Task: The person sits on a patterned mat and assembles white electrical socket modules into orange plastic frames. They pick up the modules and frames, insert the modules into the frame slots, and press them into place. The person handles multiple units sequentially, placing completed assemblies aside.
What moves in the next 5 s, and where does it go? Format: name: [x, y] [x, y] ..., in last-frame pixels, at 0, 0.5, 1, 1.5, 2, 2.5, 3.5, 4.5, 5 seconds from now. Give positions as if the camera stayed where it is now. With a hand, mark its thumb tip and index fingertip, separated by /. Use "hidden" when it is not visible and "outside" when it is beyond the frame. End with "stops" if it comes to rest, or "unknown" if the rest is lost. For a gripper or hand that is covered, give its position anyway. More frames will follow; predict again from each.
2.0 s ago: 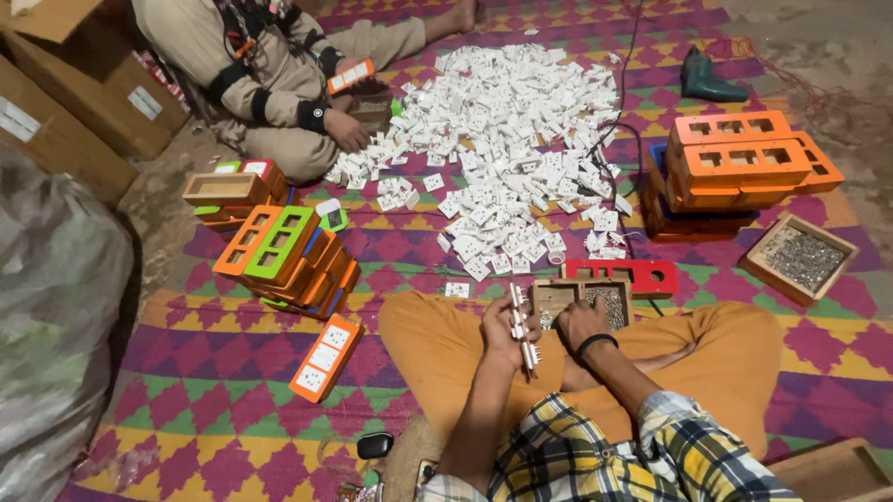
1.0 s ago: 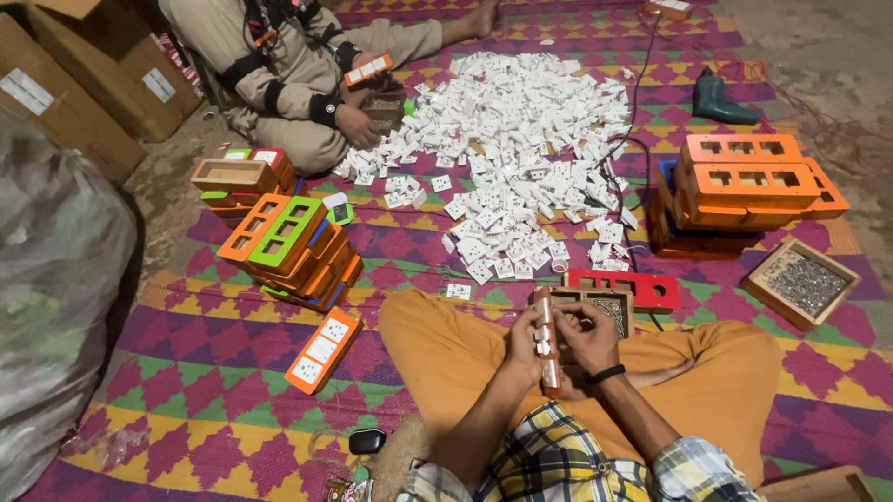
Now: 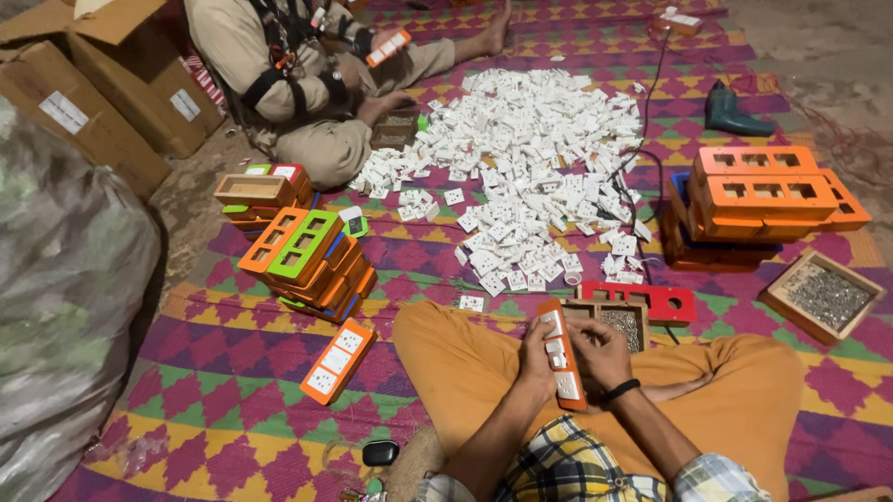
left hand: [550, 323]/[556, 317] [558, 325]/[572, 334] [553, 321]/[570, 328] [550, 318]/[563, 334] [549, 324]/[564, 330] [550, 324]/[560, 338] [551, 321]/[565, 334] stops
right hand: [570, 330]/[567, 322] [586, 325]/[585, 315] [581, 334]/[580, 319] [578, 328]/[576, 314] [578, 331]/[577, 319] stops

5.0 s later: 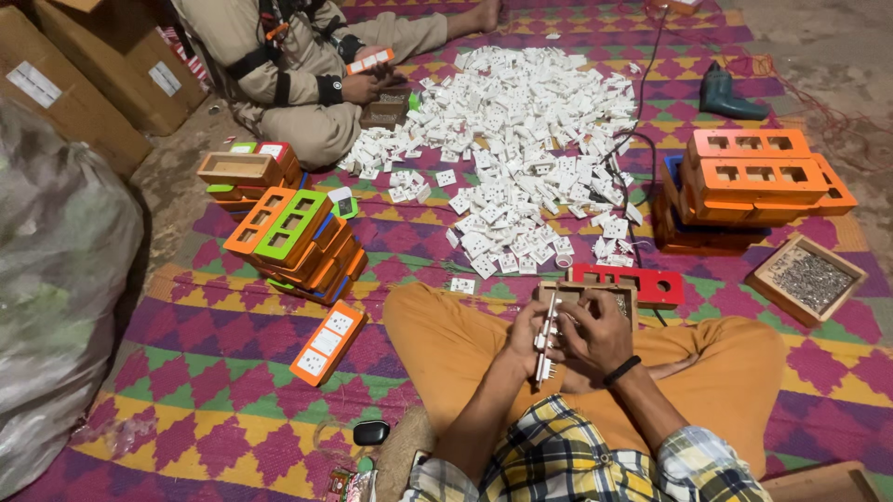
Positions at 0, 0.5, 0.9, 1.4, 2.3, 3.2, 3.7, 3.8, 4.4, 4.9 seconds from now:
orange faceplate with white socket modules: [547, 339] [537, 336] [539, 328] [543, 317] [550, 323] [542, 326] [538, 332] [539, 327] [540, 329] [550, 326]
left hand: [543, 303]/[557, 316] [535, 303]/[552, 315] [532, 307]/[529, 296] [546, 310]/[528, 289] [548, 321]/[534, 300] [542, 320]/[525, 301] [543, 323]/[528, 304] [544, 322]/[529, 304] [545, 321]/[527, 299] [558, 324]/[542, 299]
right hand: [563, 318]/[562, 306] [553, 316]/[553, 306] [594, 317]/[595, 313] [611, 312]/[615, 323] [563, 313]/[567, 310] [557, 327]/[558, 319] [556, 333]/[558, 325] [556, 335]/[556, 324] [557, 331]/[557, 326] [566, 322]/[571, 306]

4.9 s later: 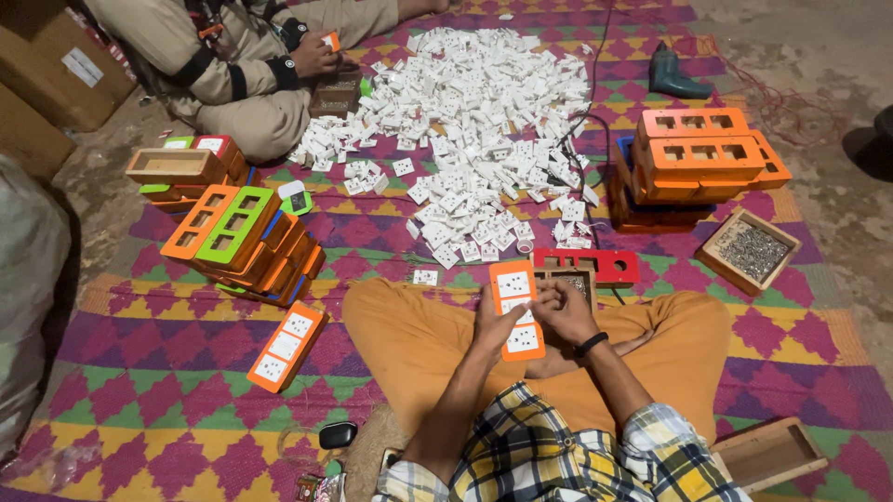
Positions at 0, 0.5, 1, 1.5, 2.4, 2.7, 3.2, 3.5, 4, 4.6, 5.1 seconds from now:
left hand: [526, 307]/[509, 283] [527, 302]/[513, 286] [499, 292]/[510, 290] [496, 292]/[508, 296] [506, 291]/[511, 275] [507, 289]/[514, 275] [513, 294]/[522, 294] [513, 294]/[525, 295] [505, 290]/[518, 302] [502, 291]/[516, 294] [503, 290]/[518, 293]
right hand: [533, 305]/[538, 289] [543, 287]/[537, 287] [544, 321]/[548, 321] [537, 288]/[539, 289] [525, 297]/[530, 296] [523, 299]/[529, 294] [530, 298]/[531, 289] [534, 291]/[536, 289] [533, 307]/[522, 285] [533, 312]/[521, 286] [542, 306]/[525, 287]

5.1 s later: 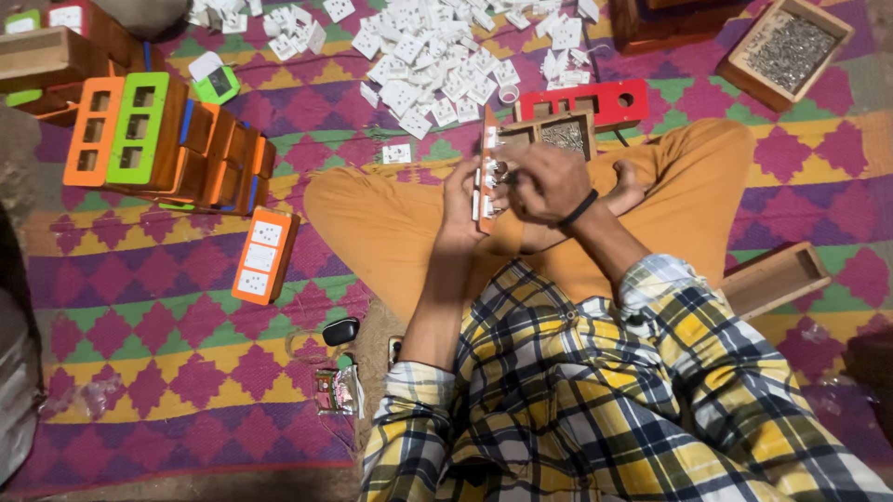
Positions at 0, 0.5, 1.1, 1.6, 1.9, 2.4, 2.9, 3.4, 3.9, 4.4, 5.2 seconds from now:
orange faceplate with white socket modules: [487, 170] [485, 167] [487, 146] [494, 143] [507, 145] [509, 148] [513, 144] [528, 147] [560, 162] [554, 152] [524, 150]
left hand: [474, 157]/[493, 158] [472, 158]/[486, 156] [490, 161]/[465, 133] [503, 163]/[466, 126] [512, 168]/[481, 131] [514, 170]/[488, 135] [515, 168]/[488, 133] [518, 169]/[511, 134] [534, 184]/[561, 165] [522, 182]/[542, 154] [516, 173]/[496, 143]
right hand: [522, 173]/[500, 153] [527, 154]/[516, 149] [567, 163]/[574, 166] [530, 160]/[532, 156] [526, 167]/[531, 163] [529, 170]/[531, 163] [534, 160]/[534, 158] [532, 162]/[541, 153] [547, 168]/[555, 144] [553, 158]/[551, 143] [538, 162]/[540, 142]

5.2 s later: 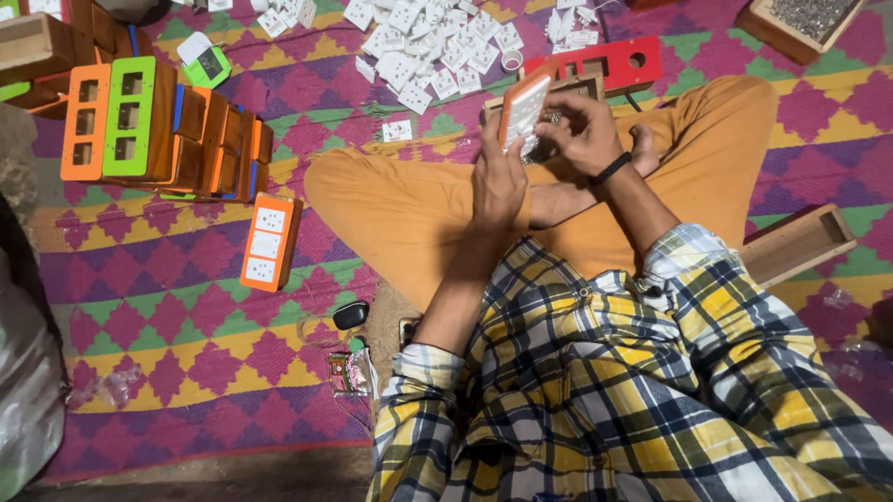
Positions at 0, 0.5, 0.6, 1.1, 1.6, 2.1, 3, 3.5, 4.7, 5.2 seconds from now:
orange faceplate with white socket modules: [523, 117] [525, 117] [524, 115] [499, 125] [472, 120] [479, 122] [522, 142] [519, 143] [507, 126] [510, 132]
left hand: [516, 141]/[493, 111] [517, 144]/[490, 108] [517, 144]/[491, 108] [515, 137]/[473, 111] [472, 132]/[475, 112] [469, 134]/[487, 115] [501, 143]/[524, 144] [501, 137]/[516, 147] [492, 130]/[510, 134] [497, 134]/[519, 132]
right hand: [539, 128]/[541, 107] [544, 133]/[544, 115] [542, 130]/[543, 112] [536, 123]/[533, 122] [534, 150]/[540, 154] [517, 131]/[523, 123] [535, 142]/[530, 134] [528, 148]/[534, 140] [514, 138]/[511, 133] [555, 110]/[561, 110]

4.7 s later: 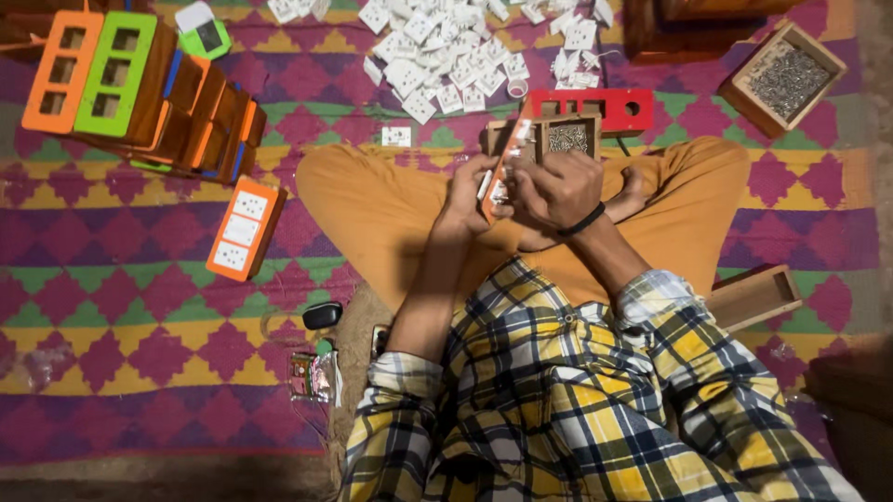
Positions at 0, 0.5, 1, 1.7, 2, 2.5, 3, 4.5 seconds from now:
orange faceplate with white socket modules: [507, 159] [506, 165] [473, 140] [481, 135] [486, 138] [492, 136] [490, 137] [510, 147]
left hand: [490, 160]/[506, 166] [494, 164]/[514, 166] [491, 165]/[466, 138] [508, 165]/[464, 130] [510, 170]/[472, 134] [515, 170]/[479, 140] [507, 175]/[470, 138] [488, 174]/[511, 173]
right hand: [515, 171]/[513, 166] [551, 151]/[557, 152] [570, 169]/[570, 167] [535, 160]/[532, 154] [534, 164]/[536, 154] [526, 171]/[526, 164] [521, 171]/[522, 170] [512, 182]/[508, 179]

